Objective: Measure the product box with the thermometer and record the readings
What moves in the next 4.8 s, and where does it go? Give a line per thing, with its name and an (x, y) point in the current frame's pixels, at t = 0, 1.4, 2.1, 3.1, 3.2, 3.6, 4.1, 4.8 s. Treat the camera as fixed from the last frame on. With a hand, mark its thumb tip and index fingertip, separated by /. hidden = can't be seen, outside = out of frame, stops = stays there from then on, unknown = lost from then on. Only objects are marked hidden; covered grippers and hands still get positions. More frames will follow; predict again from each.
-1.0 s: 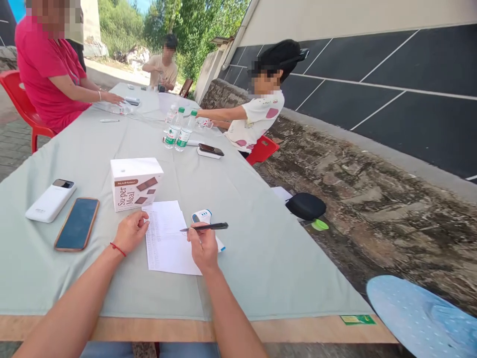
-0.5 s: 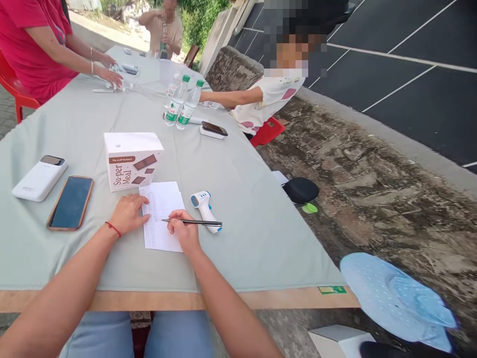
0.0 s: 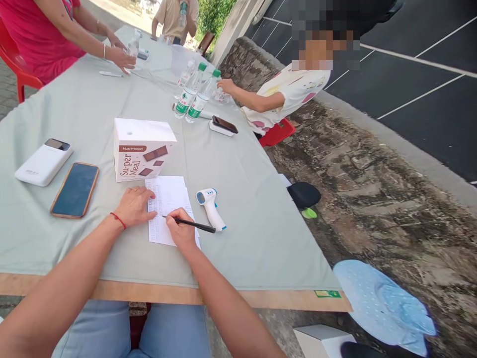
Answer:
white and brown Super Meal box: (143, 149) (143, 149) (143, 149) (143, 149) (143, 149) (143, 149) (139, 148) (157, 165)
white and blue infrared thermometer: (211, 208) (211, 208) (211, 208) (211, 208) (211, 208) (211, 208) (206, 196) (175, 202)
black pen: (190, 223) (185, 223) (186, 223) (185, 224) (188, 225) (206, 213) stops
left hand: (154, 213)/(153, 201) (155, 215)/(153, 200) (155, 216)/(154, 200) (154, 215)/(154, 200) (154, 216)/(154, 201) (124, 173)/(106, 157) (131, 170)/(118, 156) (147, 179)/(140, 170)
right hand: (168, 218)/(170, 222) (168, 218)/(170, 222) (168, 218)/(170, 222) (168, 218)/(172, 222) (172, 215)/(174, 220) (190, 207)/(179, 193) (198, 203)/(201, 198) (166, 205)/(161, 212)

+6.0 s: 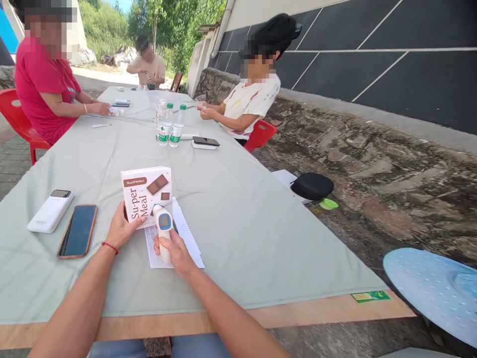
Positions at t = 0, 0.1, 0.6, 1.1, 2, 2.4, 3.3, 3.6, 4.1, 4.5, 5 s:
white and brown Super Meal box: (147, 196) (146, 196) (146, 194) (116, 183) (122, 187) stops
white and blue infrared thermometer: (164, 230) (164, 230) (164, 229) (170, 226) (209, 225) stops
black pen: (176, 229) (176, 229) (176, 229) (179, 236) (182, 244) (182, 241) (183, 246) stops
left hand: (146, 217)/(135, 202) (145, 216)/(135, 202) (144, 214)/(129, 200) (124, 206)/(102, 193) (150, 228)/(151, 224) (153, 237)/(152, 225) (157, 245)/(152, 225) stops
right hand: (158, 236)/(155, 236) (158, 236)/(156, 236) (159, 239)/(158, 237) (167, 235)/(164, 228) (180, 234)/(178, 227) (181, 230)/(184, 224) (167, 243)/(168, 245) (170, 243)/(170, 241) (167, 245)/(168, 249) stops

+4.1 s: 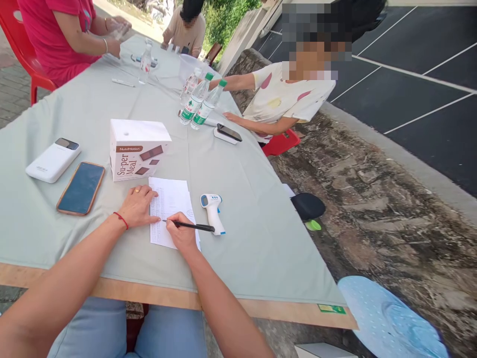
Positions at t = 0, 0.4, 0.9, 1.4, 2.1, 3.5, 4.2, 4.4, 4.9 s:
white and brown Super Meal box: (139, 149) (139, 149) (139, 149) (139, 149) (139, 149) (139, 149) (138, 146) (144, 149) (163, 166)
white and blue infrared thermometer: (213, 212) (213, 212) (213, 212) (213, 212) (213, 212) (213, 212) (203, 201) (199, 194) (177, 207)
black pen: (189, 225) (188, 225) (189, 225) (189, 224) (189, 225) (184, 220) (196, 217) stops
left hand: (158, 219)/(157, 199) (158, 220)/(157, 199) (158, 219)/(157, 199) (157, 219)/(158, 199) (158, 219)/(157, 199) (134, 181)/(128, 171) (132, 174)/(116, 153) (136, 177)/(122, 160) (148, 179)/(140, 170)
right hand: (169, 221)/(169, 225) (168, 222)/(169, 225) (169, 222)/(170, 225) (170, 222)/(170, 226) (171, 222)/(171, 225) (188, 213)/(180, 200) (197, 209)/(201, 207) (189, 207)/(190, 199) (172, 217)/(167, 221)

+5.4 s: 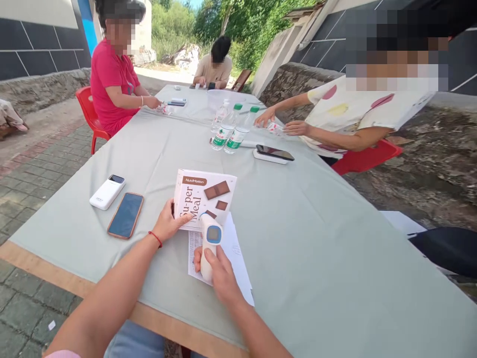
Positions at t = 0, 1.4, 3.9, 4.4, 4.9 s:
white and brown Super Meal box: (203, 199) (205, 200) (172, 179) stops
white and blue infrared thermometer: (210, 242) (213, 243) hidden (263, 245) (263, 245)
black pen: (232, 248) (232, 248) (232, 248) (201, 253) (215, 240)
left hand: (192, 216)/(181, 201) (194, 217)/(183, 203) (185, 223)/(189, 221) (187, 226)/(190, 226) (186, 226)/(189, 226)

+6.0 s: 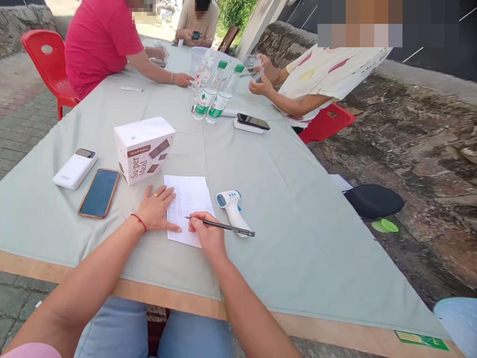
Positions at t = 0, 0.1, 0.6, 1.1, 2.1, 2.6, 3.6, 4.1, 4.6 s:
white and brown Super Meal box: (145, 150) (145, 150) (145, 150) (145, 150) (145, 150) (145, 150) (145, 150) (145, 152) (157, 158)
black pen: (221, 226) (219, 223) (214, 226) (207, 226) (209, 226) (210, 227) (215, 231) (190, 219) (190, 219)
left hand: (179, 230)/(177, 196) (178, 229)/(177, 196) (175, 218)/(176, 198) (175, 218)/(176, 198) (175, 218)/(177, 198) (175, 218)/(177, 198) (173, 211)/(174, 198) (145, 182)/(117, 160) unknown
right hand: (192, 218)/(191, 218) (190, 218)/(189, 219) (189, 220)/(189, 224) (184, 220)/(185, 224) (185, 220)/(186, 225) (187, 220)/(188, 224) (192, 217)/(191, 220) (213, 214)/(212, 200) (223, 210)/(232, 207)

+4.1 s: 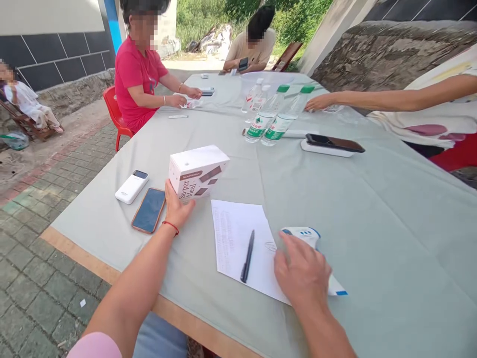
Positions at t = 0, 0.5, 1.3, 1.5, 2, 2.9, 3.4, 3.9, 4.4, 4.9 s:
white and brown Super Meal box: (198, 173) (211, 180) (237, 193) (239, 193) (237, 191) (196, 164) (200, 167) (205, 171) stops
white and blue infrared thermometer: (311, 244) (313, 242) (262, 240) (265, 241) (272, 240) (354, 249) (378, 256) (307, 240) (316, 253) (316, 253)
black pen: (248, 256) (248, 256) (248, 256) (248, 256) (248, 256) (248, 256) (248, 256) (248, 256) (263, 253) (295, 267)
right hand: (280, 251)/(278, 233) (297, 248)/(311, 247) (240, 243)/(233, 246) (239, 241)/(230, 241) (239, 239)/(233, 244) (290, 254)/(282, 249) (316, 255)/(309, 251) (300, 250)/(311, 243) (263, 246)/(255, 232) (283, 248)/(270, 234)

